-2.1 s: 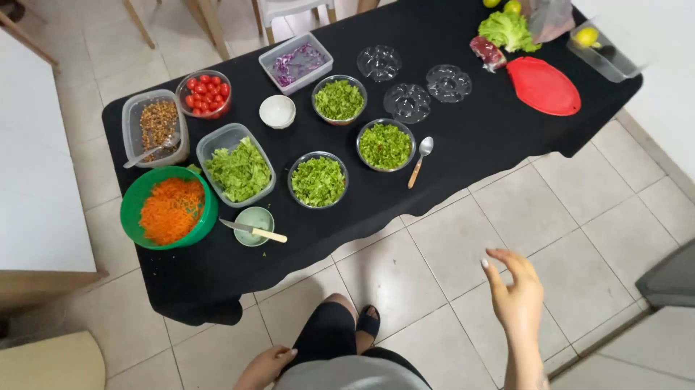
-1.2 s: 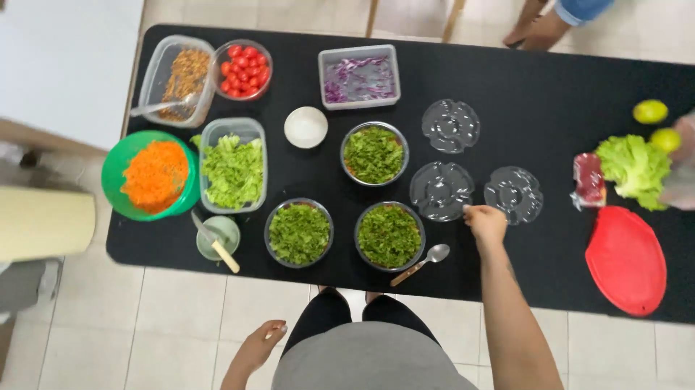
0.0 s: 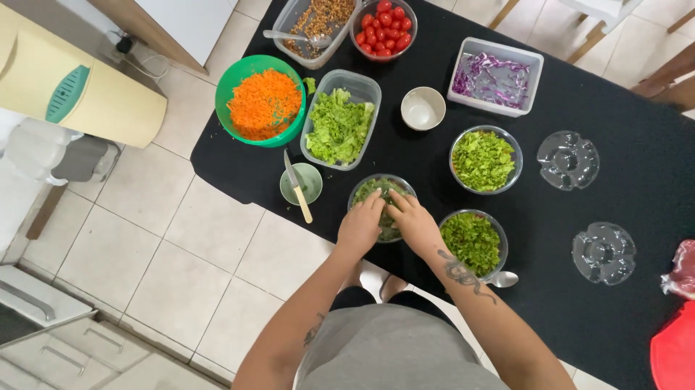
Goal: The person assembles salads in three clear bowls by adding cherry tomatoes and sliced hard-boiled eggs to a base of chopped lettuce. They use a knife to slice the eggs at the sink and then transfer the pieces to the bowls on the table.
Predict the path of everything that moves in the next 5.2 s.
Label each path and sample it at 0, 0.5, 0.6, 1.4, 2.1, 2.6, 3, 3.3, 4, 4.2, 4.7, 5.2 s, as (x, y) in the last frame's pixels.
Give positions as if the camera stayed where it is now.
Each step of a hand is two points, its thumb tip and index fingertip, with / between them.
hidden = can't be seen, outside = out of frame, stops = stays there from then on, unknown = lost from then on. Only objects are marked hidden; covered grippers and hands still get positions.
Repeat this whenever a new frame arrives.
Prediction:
clear plastic insert tray: (604, 252) (604, 252) (604, 252) (604, 252) (562, 192) (503, 150) (486, 157) (492, 152) (489, 160) stops
clear plastic insert tray: (568, 160) (568, 160) (568, 160) (568, 160) (568, 160) (568, 160) (568, 160) (568, 160) (635, 198) (504, 249) (480, 246) (472, 246)
left hand: (375, 228)/(381, 207) (367, 226)/(380, 195) (369, 227)/(380, 195) (402, 223)/(403, 195) (426, 217)/(427, 201) (484, 165)/(494, 142) (467, 169)/(487, 139) (476, 167)/(494, 134) (428, 195)/(433, 169) (430, 227)/(428, 207) (465, 271)/(480, 236) (447, 255)/(471, 228)
right hand: (398, 227)/(392, 211) (389, 227)/(383, 209) (389, 226)/(384, 210) (598, 276)/(581, 288) (584, 212)/(595, 202) (520, 172)/(525, 147) (491, 183)/(485, 160) (497, 169)/(492, 149) (608, 212)/(606, 213) (537, 255)/(534, 261) (495, 276)/(492, 244) (484, 270)/(480, 235)

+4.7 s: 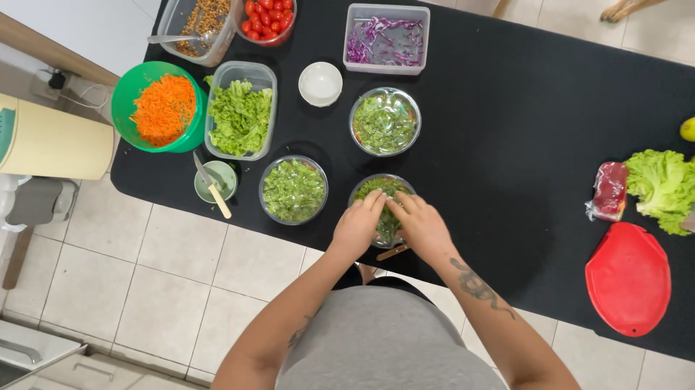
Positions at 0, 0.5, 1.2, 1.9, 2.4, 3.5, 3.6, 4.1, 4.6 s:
clear plastic insert tray: (293, 190) (293, 190) (293, 190) (293, 190) (293, 190) (295, 180) (302, 173) (307, 170) (307, 170)
clear bowl of chopped lettuce: (293, 191) (293, 191) (293, 191) (293, 191) (293, 191) (295, 182) (302, 175) (307, 172) (307, 172)
bowl of cherry tomatoes: (266, 17) (266, 17) (266, 17) (266, 17) (279, 28) (301, 62) (305, 65) (299, 59) (299, 59)
left hand: (375, 235)/(382, 198) (363, 223)/(379, 192) (303, 241)/(306, 219) (231, 60)/(237, 52) (282, 50)/(282, 56) (295, 74)/(312, 71) (301, 93)/(319, 81) (296, 45)/(302, 49) (295, 51)/(302, 46)
right hand: (403, 234)/(390, 203) (402, 231)/(389, 198) (396, 224)/(381, 197) (321, 191)/(325, 179) (260, 196)/(265, 183) (275, 212)/(289, 210) (285, 209)/(300, 205) (286, 229)/(289, 230) (284, 239)/(285, 238)

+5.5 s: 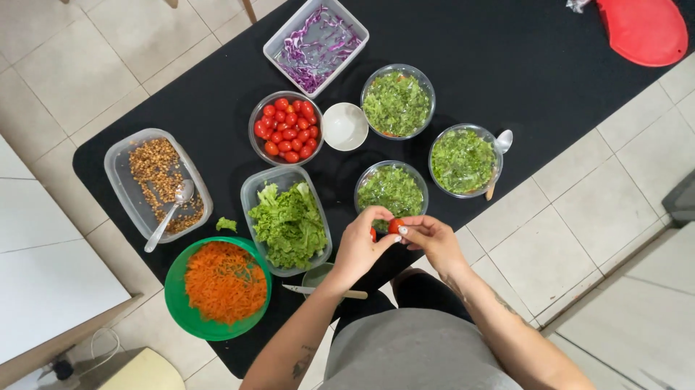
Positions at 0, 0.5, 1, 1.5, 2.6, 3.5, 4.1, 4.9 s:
cherry tomato: (396, 226) (396, 174) stops
cherry tomato: (372, 233) (366, 200) (410, 186) (410, 182) hidden (409, 180) stops
cherry tomato: hidden hidden hidden hidden (402, 178) (414, 191) stops
cherry tomato: hidden hidden hidden hidden (390, 180) (419, 202) stops
left hand: (398, 238)/(391, 217) (375, 207)/(361, 180) (376, 196)/(362, 172) (311, 125)/(304, 102) (406, 186)/(405, 166) (418, 210)/(413, 196) (411, 187)/(414, 179) (276, 137)/(276, 121)
right hand: (400, 230)/(402, 221) (394, 176)/(405, 174) (406, 195)/(411, 181) (409, 182)/(414, 174) (410, 180)/(404, 174) (435, 210)/(436, 199) (423, 211)/(427, 203) (479, 244)/(468, 227)

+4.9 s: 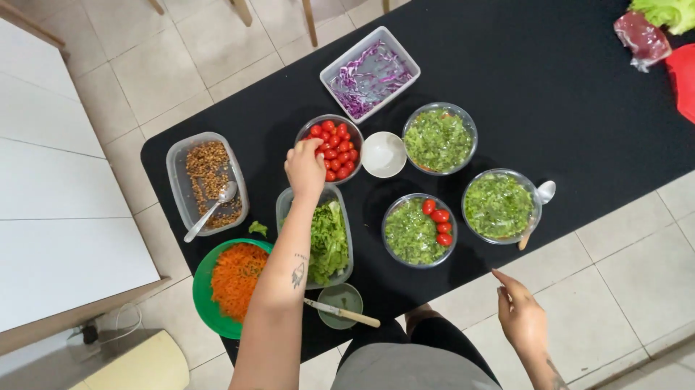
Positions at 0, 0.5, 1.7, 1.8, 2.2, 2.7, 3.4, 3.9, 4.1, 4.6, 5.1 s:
pair of cherry tomatoes: hidden hidden hidden hidden (402, 156) (448, 161) stops
cherry tomato: hidden hidden (295, 163) (295, 170) (301, 173) (354, 182) (437, 165) (470, 145) (466, 148) stops
cherry tomato: hidden hidden hidden hidden hidden hidden hidden (431, 162) (430, 161) (460, 153) (469, 138)
left hand: (318, 157)/(321, 142) (342, 157)/(340, 153) (290, 166)/(290, 157) (290, 173)/(290, 164) (297, 176)/(298, 167) (351, 184)/(352, 172) (433, 165)/(433, 159) (428, 157)/(429, 151) (428, 157)/(424, 150) (452, 146)/(451, 140) (412, 172)/(406, 155)
right hand: (504, 293)/(495, 274) (476, 269)/(469, 255) (331, 168)/(330, 158) (328, 169)/(326, 158) (391, 162)/(396, 149) (448, 151)/(458, 152) (439, 171)/(435, 150) (470, 150)/(475, 136) (468, 149)/(476, 142) (462, 149)/(465, 133) (473, 140)/(470, 123)

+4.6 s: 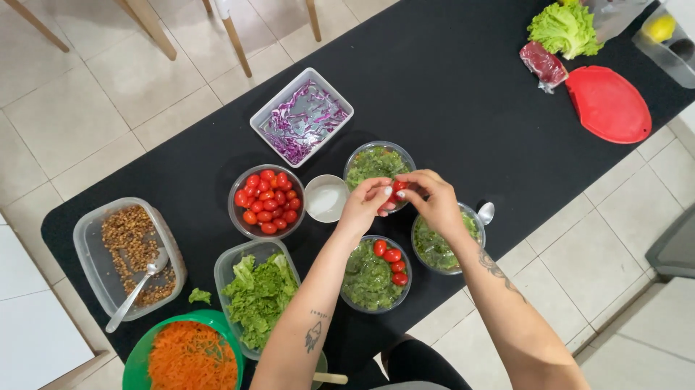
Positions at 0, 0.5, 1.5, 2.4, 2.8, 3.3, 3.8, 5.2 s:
cherry tomato: (399, 188) (405, 171) stops
cherry tomato: hidden hidden hidden hidden hidden (418, 274) (449, 264) (448, 265)
left hand: (389, 189)/(387, 181) (353, 218)/(345, 200) (291, 203)/(277, 191) (411, 275)/(413, 264) (410, 262)/(413, 256) (429, 289)/(418, 254) (343, 254)/(337, 238) (435, 272)/(432, 266)
right hand: (398, 193)/(398, 177) (408, 179)/(403, 163) (383, 280)/(379, 268) (433, 268)/(450, 258) (449, 274)/(455, 265) (437, 280)/(438, 274) (449, 267)/(456, 270) (465, 267)/(479, 253)

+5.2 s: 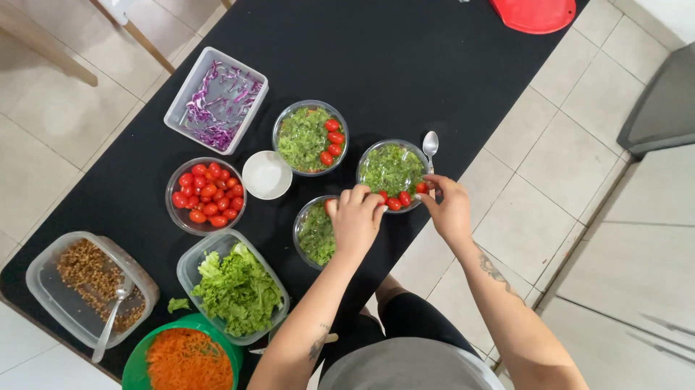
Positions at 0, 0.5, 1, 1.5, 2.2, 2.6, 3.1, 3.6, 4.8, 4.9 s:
left hand: (384, 209)/(379, 204) (392, 204)/(391, 198) (368, 219)/(364, 202) (348, 368)/(345, 331) outside outside/(329, 381) outside/(340, 366) outside/(477, 387) outside outside
right hand: (416, 196)/(425, 178) (416, 200)/(423, 192) (426, 204)/(428, 199) (406, 310)/(377, 298) (436, 344)/(406, 321) (455, 364)/(441, 329) outside/(453, 387) outside outside outside

